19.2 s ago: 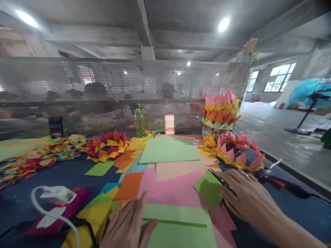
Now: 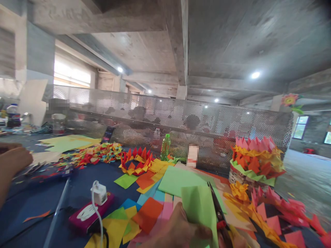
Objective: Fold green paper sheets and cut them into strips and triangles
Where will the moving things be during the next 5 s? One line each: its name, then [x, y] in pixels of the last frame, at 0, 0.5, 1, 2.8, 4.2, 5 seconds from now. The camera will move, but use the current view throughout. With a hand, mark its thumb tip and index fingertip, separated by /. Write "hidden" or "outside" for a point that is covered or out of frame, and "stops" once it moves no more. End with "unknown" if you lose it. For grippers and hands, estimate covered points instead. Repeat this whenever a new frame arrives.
light green folded paper sheet: [200, 210] [202, 213] [194, 209] [210, 227] [217, 206] [207, 211]
scissors with red and yellow handles: hidden hidden [221, 216] [231, 216] [240, 209] [233, 221]
left hand: [218, 240]/[215, 220] [216, 238]/[214, 220] [194, 194]/[193, 192] [200, 201]/[199, 196] [154, 179]/[154, 172] [202, 204]/[195, 214]

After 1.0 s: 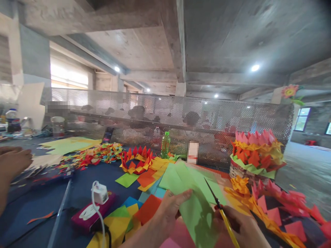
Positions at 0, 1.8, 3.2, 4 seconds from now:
light green folded paper sheet: [194, 205] [210, 221] [217, 200] [207, 206]
scissors with red and yellow handles: [220, 210] [231, 210] [240, 202] [232, 214]
left hand: [193, 190]/[192, 187] [199, 196]/[198, 192] [154, 177]/[154, 170] [201, 199]/[195, 209]
right hand: [213, 219]/[213, 215] [226, 205]/[220, 212] [226, 206]/[227, 206] [223, 217]/[229, 228]

